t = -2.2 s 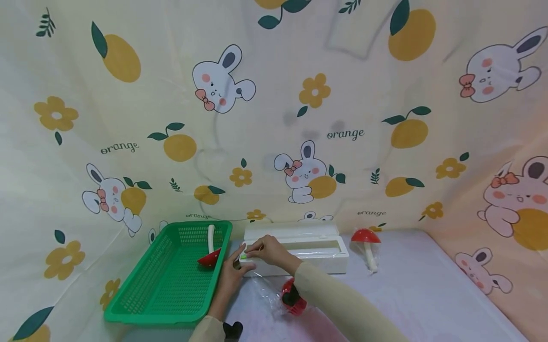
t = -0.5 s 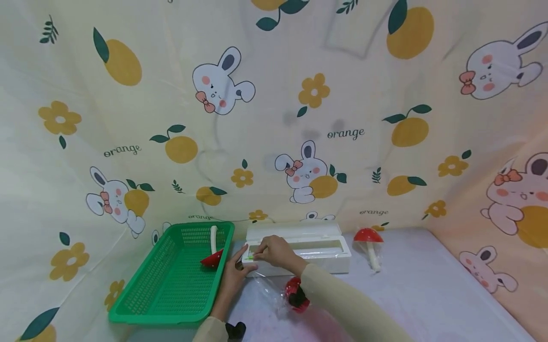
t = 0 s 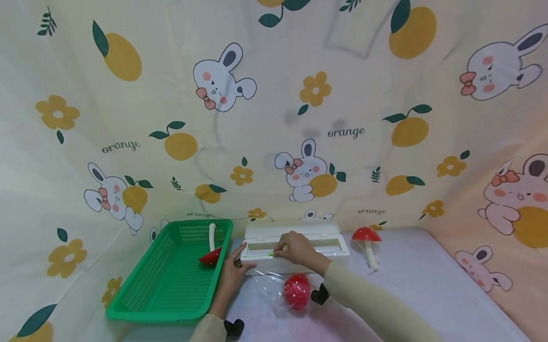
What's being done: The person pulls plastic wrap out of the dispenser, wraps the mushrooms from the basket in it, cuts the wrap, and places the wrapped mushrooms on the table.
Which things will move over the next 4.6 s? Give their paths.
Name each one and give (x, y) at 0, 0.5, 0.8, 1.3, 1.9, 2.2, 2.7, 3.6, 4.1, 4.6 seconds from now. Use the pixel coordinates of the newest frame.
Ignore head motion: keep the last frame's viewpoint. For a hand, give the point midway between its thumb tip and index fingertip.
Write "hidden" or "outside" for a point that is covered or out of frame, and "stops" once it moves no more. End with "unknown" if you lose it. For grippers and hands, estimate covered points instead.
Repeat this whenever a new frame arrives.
small green slide cutter: (272, 254) (296, 252) (313, 252) (340, 251) (344, 249) stops
clear plastic wrap sheet: (279, 290) (279, 290) (279, 290) (279, 290) (279, 290) (279, 290) (302, 294) (320, 295) (320, 296) (318, 291)
left hand: (255, 252) (255, 252) (255, 251) (256, 252) (254, 252) (254, 256) (259, 263) (284, 289) (294, 302) (291, 289)
right hand: (279, 255) (303, 254) (320, 253) (346, 253) (348, 250) (338, 254) (340, 261) (351, 292) (342, 301) (321, 283)

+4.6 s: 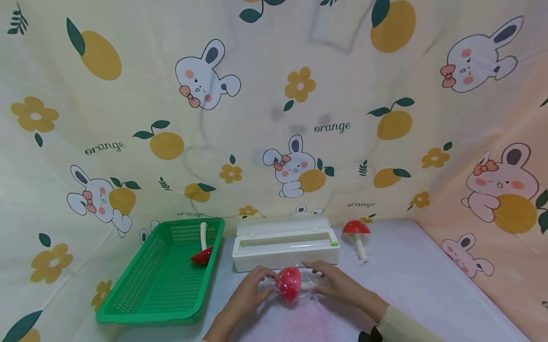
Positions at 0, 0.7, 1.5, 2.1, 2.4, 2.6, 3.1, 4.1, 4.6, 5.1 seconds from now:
red-capped toy mushroom: (293, 285) (289, 284) (288, 283) (289, 277) (288, 280) (285, 279) (283, 273) (285, 278) (288, 273) (288, 279)
clear plastic wrap sheet: (295, 285) (290, 285) (290, 285) (291, 279) (290, 281) (289, 280) (289, 274) (288, 279) (290, 274) (291, 281)
left hand: (283, 284) (280, 277) (280, 270) (281, 270) (280, 273) (276, 272) (270, 268) (276, 265) (278, 262) (277, 267)
right hand: (312, 277) (308, 286) (307, 288) (311, 279) (310, 281) (312, 276) (318, 274) (314, 284) (312, 274) (311, 287)

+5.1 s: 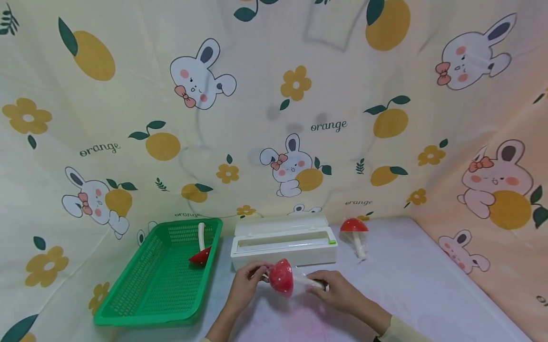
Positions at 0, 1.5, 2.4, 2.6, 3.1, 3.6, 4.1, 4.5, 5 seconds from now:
red-capped toy mushroom: (287, 278) (308, 282) (352, 244) (362, 239) (383, 230) (389, 232) (385, 234) (389, 233) (396, 236)
clear plastic wrap sheet: (289, 280) (310, 284) (354, 246) (362, 241) (383, 233) (390, 235) (385, 237) (389, 236) (396, 239)
left hand: (276, 266) (284, 271) (252, 245) (252, 243) (254, 244) (255, 245) (252, 241) stops
right hand: (310, 286) (333, 291) (373, 261) (382, 256) (401, 249) (405, 247) (402, 251) (392, 242) (333, 234)

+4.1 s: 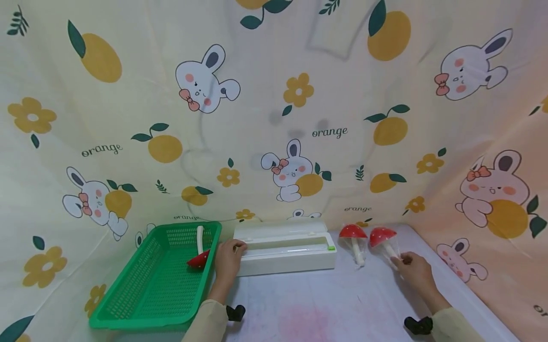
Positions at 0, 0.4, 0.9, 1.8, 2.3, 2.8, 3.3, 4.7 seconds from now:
red-capped toy mushroom: (384, 240) (388, 239) (395, 242) stops
clear plastic wrap sheet: (384, 243) (388, 242) (395, 245) stops
clear plastic wrap sheet: hidden (282, 248) (286, 244) (280, 243) (281, 243) (282, 240) (282, 238) (282, 231)
left hand: (251, 245) (250, 243) (250, 243) (249, 242) (248, 240) (249, 238) (248, 233) (244, 218)
right hand: (401, 257) (391, 248) (333, 239) (320, 245) (323, 241) (324, 236) (325, 229) (326, 213)

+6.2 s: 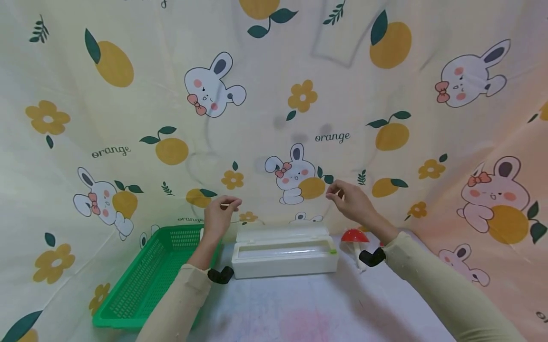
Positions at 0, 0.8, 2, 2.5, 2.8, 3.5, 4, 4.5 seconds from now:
clear plastic wrap sheet: (284, 222) (284, 216) (281, 227) (283, 249) (285, 266) (290, 302) stops
left hand: (246, 201) (245, 190) (235, 208) (231, 241) (233, 266) (248, 341) outside outside
right hand: (332, 196) (333, 186) (336, 201) (342, 242) (346, 268) (352, 328) outside (337, 338)

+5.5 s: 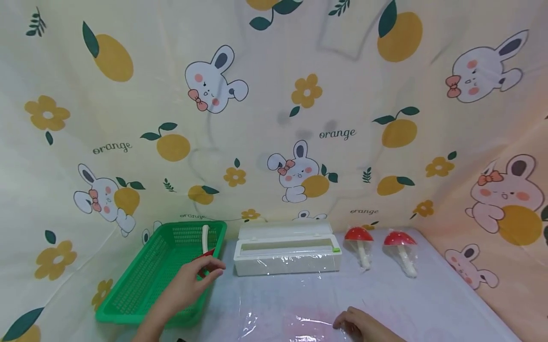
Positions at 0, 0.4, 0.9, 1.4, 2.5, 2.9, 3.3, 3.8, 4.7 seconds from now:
red-capped toy mushroom: (205, 246) (205, 246) (205, 246) hidden (204, 249) (196, 247) (193, 245) (211, 234) (274, 270)
left hand: (230, 271) (218, 250) (204, 240) unknown

